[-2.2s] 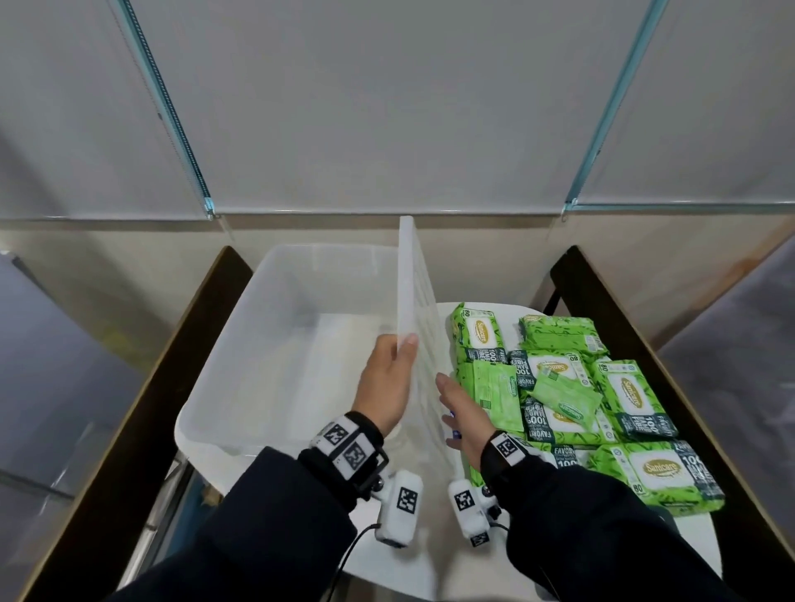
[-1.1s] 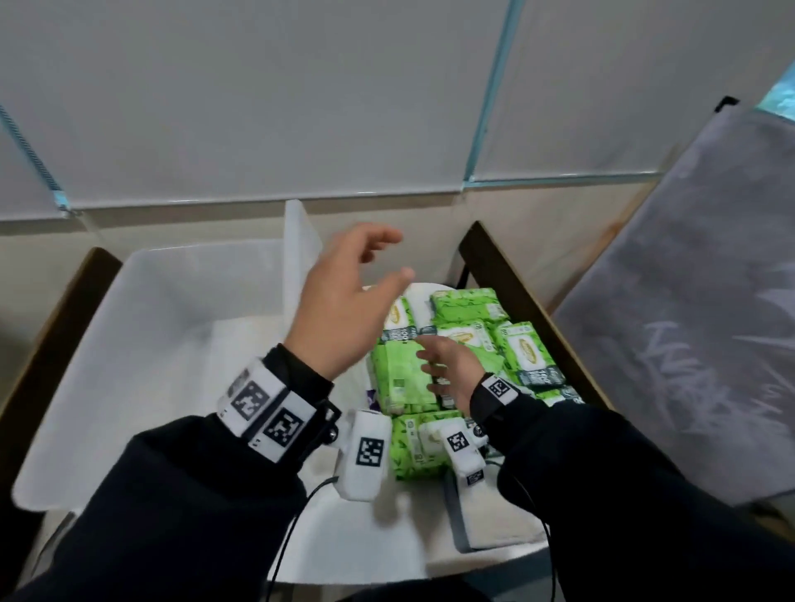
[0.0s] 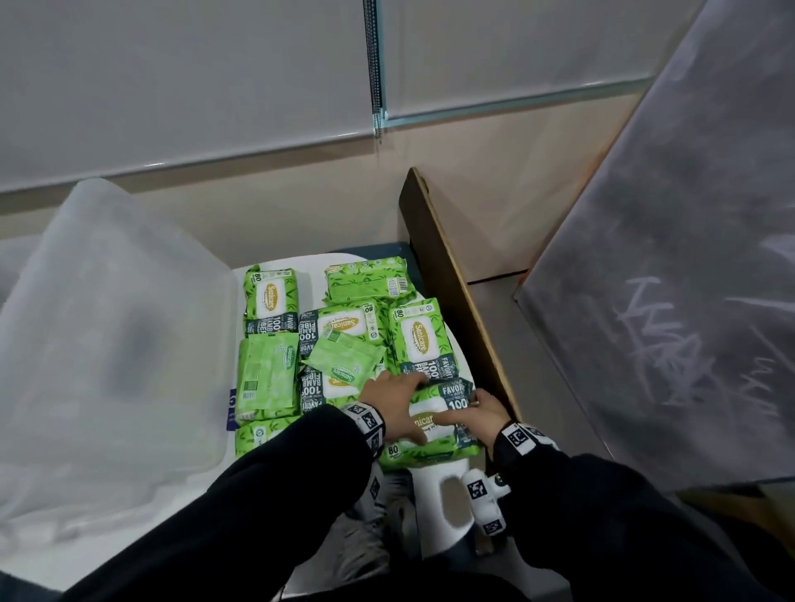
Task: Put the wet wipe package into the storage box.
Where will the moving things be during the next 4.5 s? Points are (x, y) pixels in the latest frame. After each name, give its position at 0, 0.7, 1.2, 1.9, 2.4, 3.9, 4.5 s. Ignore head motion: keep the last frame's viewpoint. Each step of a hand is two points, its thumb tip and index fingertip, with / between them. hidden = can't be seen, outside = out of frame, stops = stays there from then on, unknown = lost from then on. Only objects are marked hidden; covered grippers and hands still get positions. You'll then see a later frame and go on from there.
large green wet wipe pack: (429, 425) (316, 362) (329, 380) (272, 296) outside (13, 312) (13, 312)
large green wet wipe pack: (421, 339) (418, 344) (422, 367) (426, 344) (191, 250) outside (39, 341)
left hand: (431, 442)/(429, 379) (313, 351)/(306, 379) (301, 372)/(344, 332) (283, 300)/(251, 269) outside outside (36, 360)/(38, 323)
right hand: (434, 423)/(456, 407) (420, 371)/(417, 335) (448, 365)/(399, 342) (407, 348)/(434, 332) (192, 230)/(200, 240) outside (235, 341)/(247, 341)

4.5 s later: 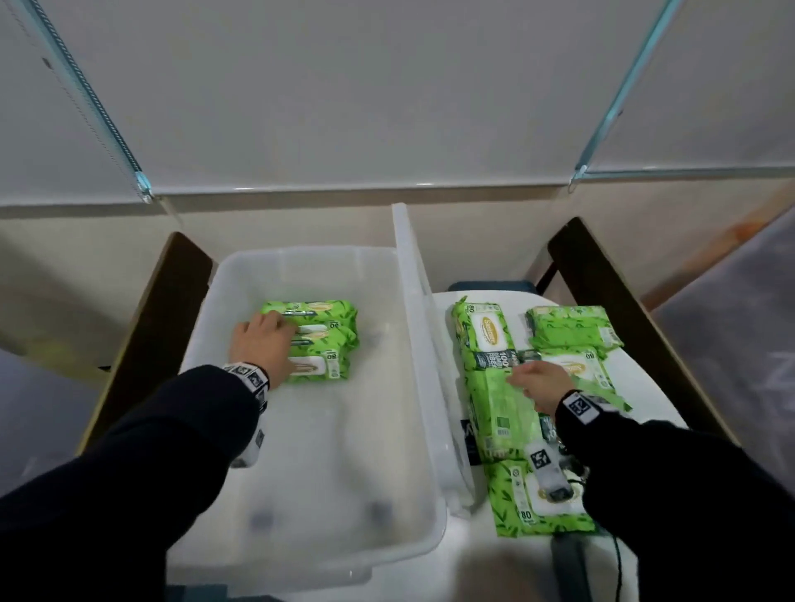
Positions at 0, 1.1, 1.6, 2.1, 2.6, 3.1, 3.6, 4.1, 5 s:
large green wet wipe pack: (590, 434) (590, 434) (590, 434) (598, 454) (573, 404) (551, 377) (440, 172) (323, 372) (299, 377)
large green wet wipe pack: (569, 369) (569, 369) (569, 369) (567, 373) (569, 388) (575, 401) (606, 277) (463, 255) (310, 323)
small light green wipe packet: (605, 397) (597, 404) (648, 453) (654, 465) stops
left hand: (298, 369)/(296, 331) (597, 472)/(592, 447) (609, 455)/(589, 399) (607, 475)/(591, 408) (595, 399)/(550, 380) (574, 366)/(531, 358) (451, 176)/(435, 169) (319, 381)/(321, 337) (303, 352)/(332, 225)
right hand: (507, 377)/(513, 378) (627, 447)/(610, 419) (672, 473)/(665, 459) (624, 389)/(612, 368) (587, 401)/(583, 363) (596, 416)/(594, 388) (640, 273)/(616, 273) (481, 260)/(465, 250) (295, 353)/(315, 301)

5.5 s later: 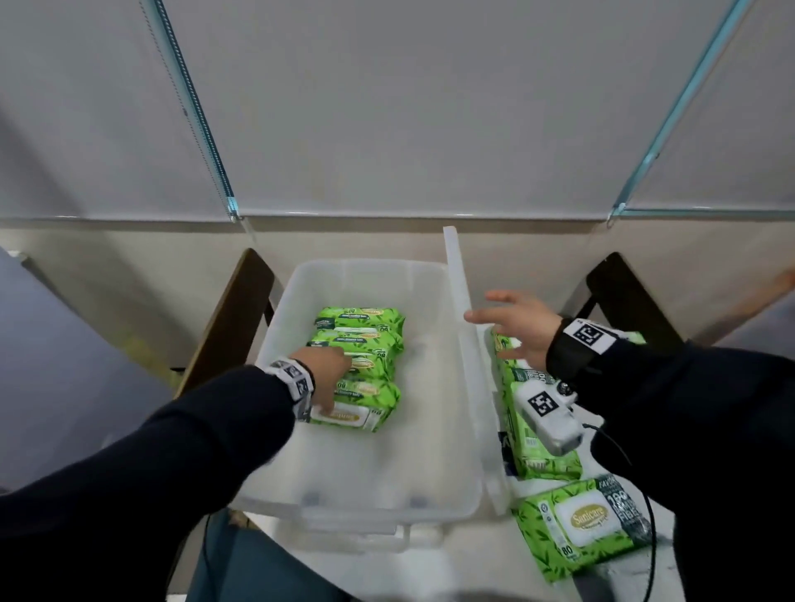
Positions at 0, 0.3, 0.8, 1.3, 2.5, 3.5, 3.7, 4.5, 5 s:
large green wet wipe pack: (509, 351) (509, 351) (509, 351) (509, 351) (527, 351) (653, 273) (643, 214) (357, 427) (360, 438)
large green wet wipe pack: (603, 355) (603, 355) (603, 355) (603, 355) (594, 373) (652, 354) (666, 334) (491, 347) (438, 359)
left hand: (330, 412)/(341, 372) (324, 408)/(339, 378) (450, 279)/(439, 275) (682, 283)/(646, 280) (553, 365)/(496, 351) (659, 263)/(635, 259) (656, 226)/(595, 196) (328, 455)/(378, 393) (369, 319)/(376, 323)
right hand: (462, 319)/(478, 299) (457, 345)/(463, 325) (542, 305)/(542, 309) (724, 323)/(721, 318) (605, 362)/(596, 349) (703, 345)/(678, 337) (728, 330)/(695, 320) (514, 345)/(503, 332) (448, 376)/(457, 333)

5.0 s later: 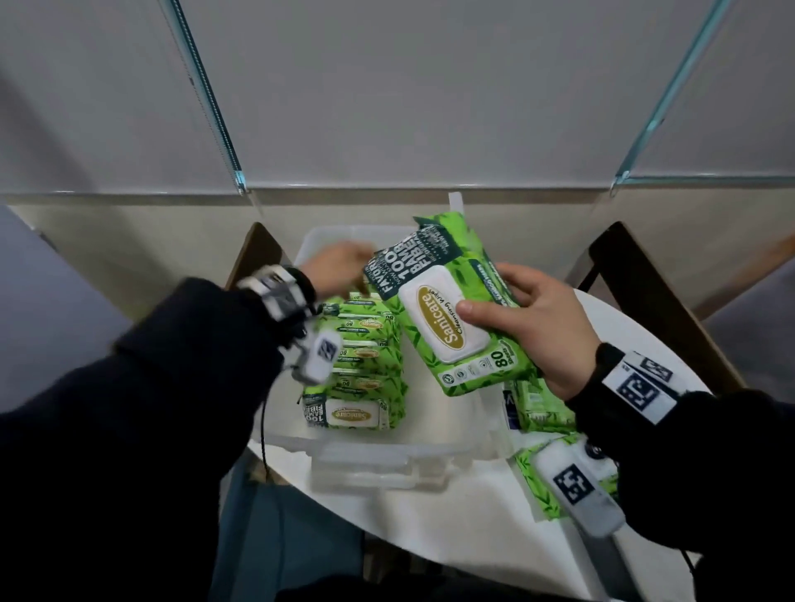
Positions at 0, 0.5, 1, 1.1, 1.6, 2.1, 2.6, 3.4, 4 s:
large green wet wipe pack: (450, 304) (360, 365) (373, 416) (373, 417) (367, 415) stops
large green wet wipe pack: (543, 405) (543, 405) (543, 405) (543, 405) (543, 405) (543, 405) (556, 374) (612, 378) (635, 388)
small light green wipe packet: (544, 377) (544, 377) (544, 377) (544, 377) (544, 377) (569, 379) (594, 380) (634, 373) (665, 384)
left hand: (383, 274)/(389, 277) (353, 374)/(355, 325) (355, 403)/(354, 396) (357, 412)/(348, 409) (475, 305)/(453, 311) (640, 403)/(627, 372) (611, 421)/(588, 377) (623, 400)/(589, 369) (609, 407)/(591, 382)
right hand: (461, 313)/(468, 277) (379, 364)/(392, 311) (389, 426)/(382, 408) (387, 427)/(379, 418) (528, 315)/(518, 314) (657, 410)/(650, 412) (617, 392)/(615, 399) (626, 383)/(617, 399) (629, 408)/(661, 394)

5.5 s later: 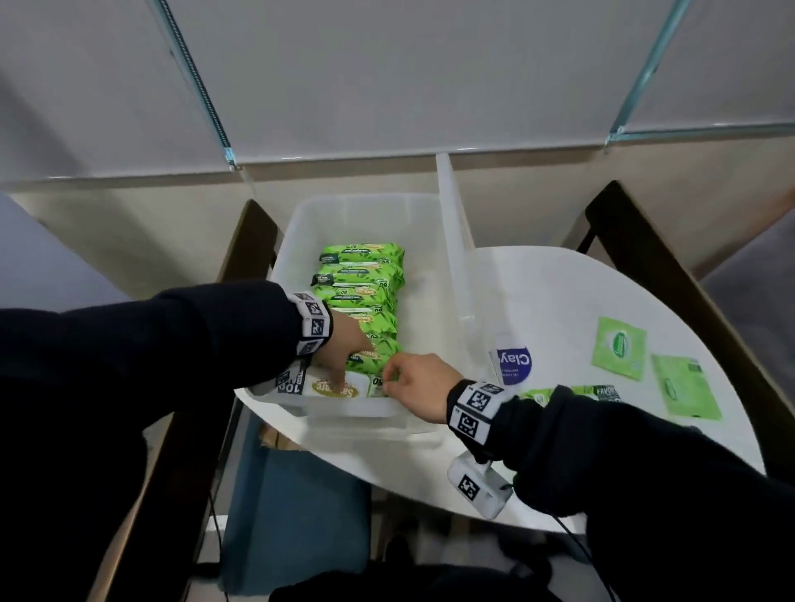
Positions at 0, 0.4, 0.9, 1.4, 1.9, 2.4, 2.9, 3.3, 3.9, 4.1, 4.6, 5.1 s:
large green wet wipe pack: (333, 381) (342, 378) (345, 388) (350, 389) (332, 391) (340, 396) stops
large green wet wipe pack: (569, 397) (569, 397) (569, 397) (569, 397) (569, 397) (569, 397) (569, 397) (569, 397) (569, 397) (569, 397) (589, 418) (579, 410)
left hand: (346, 391)/(358, 360) (345, 396)/(364, 365) (362, 392)/(359, 384) (319, 403)/(322, 379) (350, 406)/(390, 378) (363, 365)/(404, 334) (404, 300)/(397, 282) (406, 303)/(392, 283) (502, 201)/(503, 186) (689, 260)/(686, 227) (618, 438)/(613, 374) (611, 422)/(569, 380)
right hand: (386, 385)/(386, 383) (396, 373)/(391, 380) (404, 366)/(395, 362) (405, 369)/(397, 372) (368, 418)/(400, 416) (367, 413)/(411, 416) (367, 413)/(404, 419) (365, 416)/(403, 422) (548, 261)/(518, 271) (685, 259)/(653, 275) (703, 378)/(707, 374) (661, 372)/(664, 369)

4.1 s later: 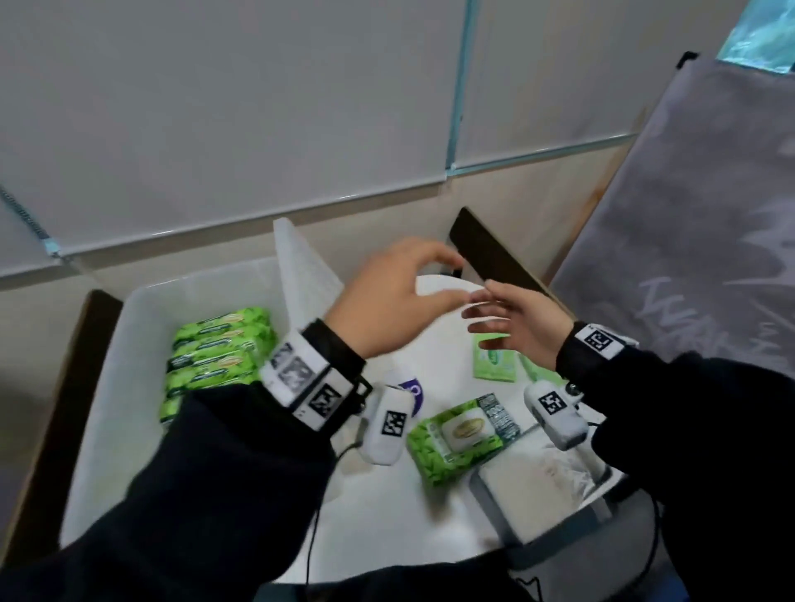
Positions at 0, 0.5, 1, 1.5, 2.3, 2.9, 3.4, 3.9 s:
large green wet wipe pack: (462, 437) (496, 422) (486, 417) (524, 315) (216, 273) (283, 349) (284, 344) (273, 332)
small light green wipe packet: (540, 370) (560, 370) (547, 365) (510, 353) stops
left hand: (466, 294)/(460, 265) (500, 445)/(487, 384) (494, 431)/(454, 400) (501, 301)/(448, 264) (252, 277)/(199, 245) (297, 363)/(288, 337) (307, 357)/(300, 326) (265, 291)/(273, 280)
right hand: (484, 284)/(469, 301) (554, 367)/(557, 363) (523, 371)/(527, 367) (498, 294)/(490, 295) (288, 300)/(314, 287) (280, 339)/(310, 305) (288, 341)/(313, 303) (330, 311)/(341, 306)

